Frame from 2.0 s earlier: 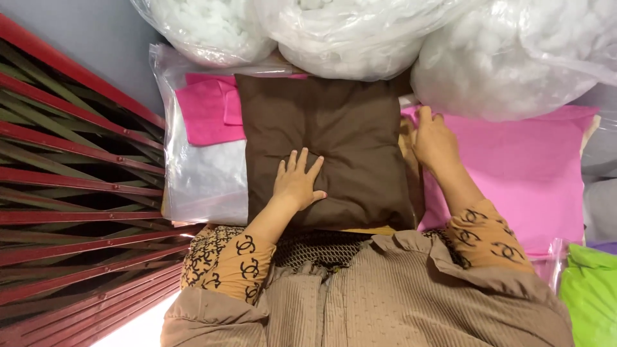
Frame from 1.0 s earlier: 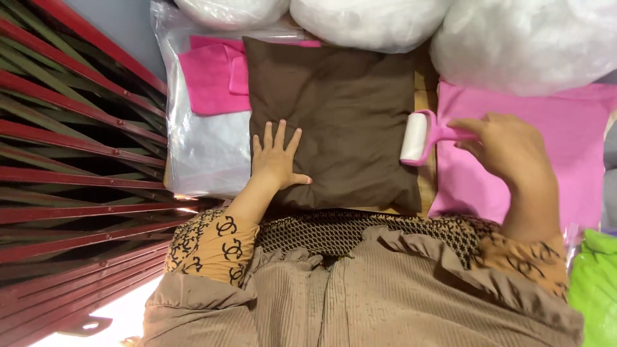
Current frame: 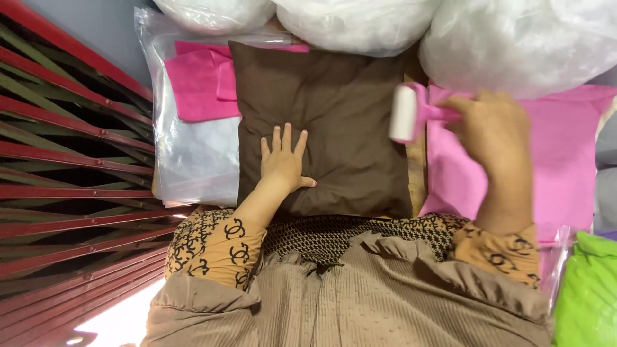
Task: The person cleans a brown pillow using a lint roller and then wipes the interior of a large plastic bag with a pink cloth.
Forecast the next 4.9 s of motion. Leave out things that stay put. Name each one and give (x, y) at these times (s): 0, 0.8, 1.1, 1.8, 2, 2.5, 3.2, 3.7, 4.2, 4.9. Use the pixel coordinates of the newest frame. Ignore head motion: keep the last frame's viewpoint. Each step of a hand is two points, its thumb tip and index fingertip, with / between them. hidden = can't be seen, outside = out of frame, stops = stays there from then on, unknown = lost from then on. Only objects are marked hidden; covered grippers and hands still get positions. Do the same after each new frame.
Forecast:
brown pillow: (323, 132) (323, 132) (322, 131) (314, 143) (295, 149) (296, 142) (293, 151) (296, 145) (299, 151) (301, 150)
pink lint roller: (416, 113) (378, 155) (399, 107) (394, 208) (419, 168) (383, 162) (345, 157) (304, 136) (374, 90) (330, 112)
left hand: (314, 185)/(303, 133) (310, 186)/(302, 134) (285, 132)/(262, 104) (231, 69)/(249, 65) (291, 119)/(291, 87) (303, 210)/(294, 151) (295, 206)/(265, 147) (290, 204)/(265, 150) (271, 168)/(236, 136) (245, 172)/(245, 147)
right hand: (447, 130)/(442, 107) (412, 165)/(404, 148) (424, 148)/(425, 124) (435, 223)/(413, 204) (475, 197)/(458, 170) (418, 173)/(408, 160) (370, 166)/(358, 145) (339, 143)/(326, 125) (398, 126)/(400, 102) (348, 137)/(348, 123)

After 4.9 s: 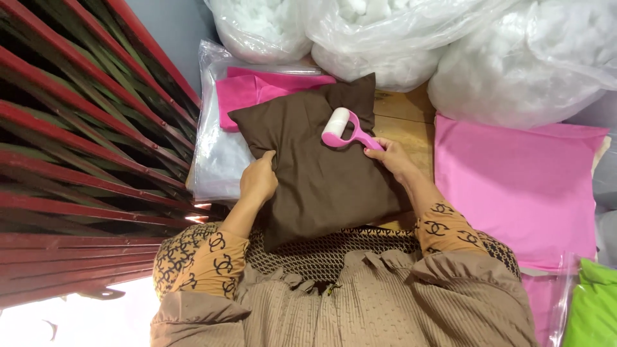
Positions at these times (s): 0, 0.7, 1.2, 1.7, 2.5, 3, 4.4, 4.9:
brown pillow: (320, 160) (315, 152) (319, 152) (315, 148) (320, 149) (317, 153) (342, 172) (346, 174)
pink lint roller: (348, 131) (428, 158) (385, 161) (377, 167) (401, 123) (358, 135) (352, 189) (346, 143)
left hand: (269, 174)/(272, 153) (312, 131)/(302, 101) (335, 214)/(310, 167) (335, 213)/(312, 167) (337, 195)/(312, 171) (285, 173)/(277, 147) (318, 210)/(306, 161) (320, 185)/(312, 142)
right hand: (363, 152)/(363, 142) (467, 182)/(455, 166) (405, 166)/(405, 155) (400, 166)/(392, 158) (427, 141)/(426, 123) (379, 153)/(378, 142) (376, 195)/(369, 180) (368, 151)/(365, 137)

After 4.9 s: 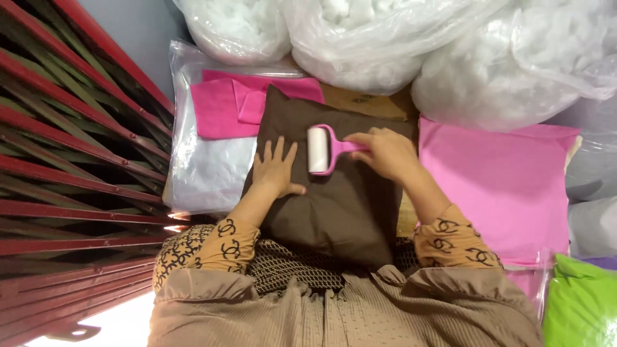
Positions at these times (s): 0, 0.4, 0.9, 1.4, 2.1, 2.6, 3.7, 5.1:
brown pillow: (330, 178) (327, 183) (325, 181) (327, 181) (325, 178) (328, 178) (322, 137) (323, 138)
pink lint roller: (330, 148) (354, 124) (411, 142) (415, 175) (343, 200) (375, 155) (380, 175) (334, 160)
left hand: (304, 191)/(294, 146) (323, 186)/(306, 142) (324, 198)/(305, 148) (314, 222)/(309, 163) (312, 220)/(307, 165) (277, 167)/(262, 143) (293, 207)/(288, 157) (301, 192)/(298, 161)
right hand: (352, 157)/(348, 142) (373, 127)/(375, 113) (433, 147)/(432, 137) (445, 186)/(444, 170) (370, 207)/(362, 192) (398, 179)/(397, 161) (404, 189)/(401, 174) (356, 174)/(351, 155)

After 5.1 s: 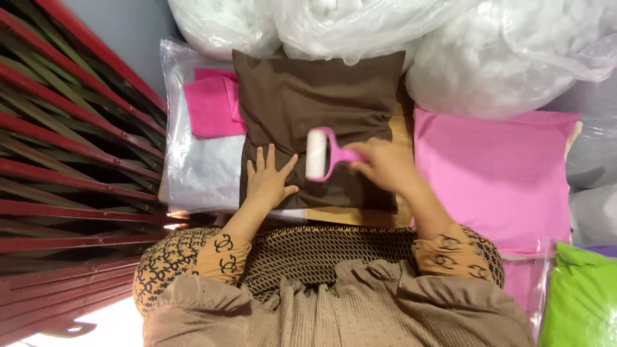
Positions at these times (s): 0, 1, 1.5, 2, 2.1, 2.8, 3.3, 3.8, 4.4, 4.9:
brown pillow: (318, 132) (321, 151) (291, 188) (292, 188) (292, 187) (297, 191) (317, 156) (322, 157) stops
pink lint roller: (329, 154) (371, 145) (323, 209) (319, 192) (348, 180) (319, 143) (378, 124) (408, 161) (394, 181) (418, 188)
left hand: (297, 187)/(294, 157) (233, 136)/(242, 113) (291, 217)/(283, 158) (289, 216)/(283, 160) (290, 216)/(282, 161) (259, 192)/(249, 189) (290, 171)/(273, 133) (306, 213)/(291, 161) (304, 215)/(293, 164) (301, 217)/(293, 166)
right hand: (351, 168)/(346, 149) (403, 162)/(393, 144) (350, 211)/(342, 202) (345, 195)/(338, 185) (369, 183)/(366, 172) (343, 160)/(341, 147) (402, 149)/(404, 130) (433, 165)/(428, 152) (421, 197)/(415, 178) (454, 203)/(444, 185)

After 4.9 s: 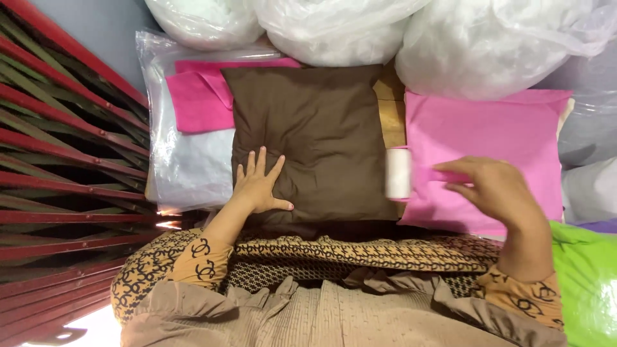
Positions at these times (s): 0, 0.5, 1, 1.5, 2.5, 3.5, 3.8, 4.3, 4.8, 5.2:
brown pillow: (310, 147) (311, 146) (313, 146) (312, 146) (309, 143) (268, 136) (268, 141) (271, 140) stops
pink lint roller: (409, 173) (419, 167) (411, 139) (413, 139) (343, 102) (297, 189) (371, 145) (376, 141) (362, 123) (294, 133)
left hand: (292, 209)/(282, 156) (298, 205)/(281, 158) (302, 190)/(283, 144) (300, 187)/(284, 141) (258, 151)/(261, 152) (272, 202)/(255, 146) (272, 205)/(257, 150) (274, 201)/(252, 146) (266, 200)/(243, 151) (264, 202)/(242, 152)
right hand: (444, 187)/(435, 169) (452, 185)/(439, 170) (433, 144)/(425, 137) (435, 146)/(427, 138) (358, 129)/(356, 125) (332, 190)/(320, 177) (397, 153)/(391, 141) (400, 148)/(393, 132) (389, 123)/(381, 112) (312, 130)/(308, 120)

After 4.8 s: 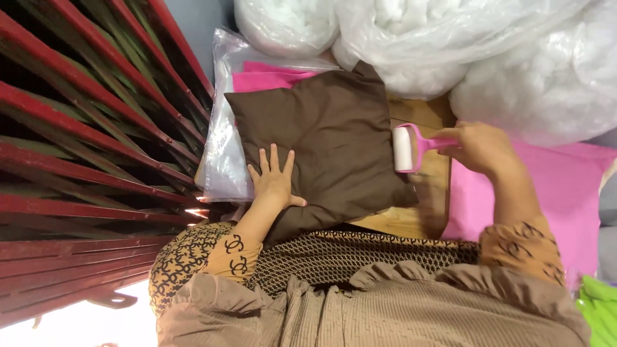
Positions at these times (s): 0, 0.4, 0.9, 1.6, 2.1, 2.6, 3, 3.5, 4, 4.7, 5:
brown pillow: (320, 151) (321, 153) (318, 155) (348, 160) (336, 163) (334, 161) (334, 163) (338, 163) (331, 163) (410, 112) (415, 99)
pink lint roller: (414, 147) (345, 145) (367, 127) (399, 186) (392, 189) (357, 174) (340, 168) (415, 149) (397, 148) (502, 126) (533, 160)
left hand: (305, 205)/(290, 154) (302, 206)/(289, 155) (269, 162)/(246, 154) (296, 126)/(295, 115) (330, 212)/(319, 161) (323, 203)/(304, 151) (322, 207)/(305, 153) (321, 152)/(300, 131) (326, 105)/(317, 91) (435, 86)/(445, 58) (334, 110)/(325, 126)
right hand: (441, 152)/(434, 140) (364, 146)/(360, 136) (391, 151)/(392, 136) (436, 205)/(423, 191) (418, 200)/(405, 186) (379, 173)/(374, 163) (363, 163)/(356, 155) (443, 167)/(440, 148) (419, 170)/(414, 164) (509, 165)/(490, 135) (551, 176)/(540, 183)

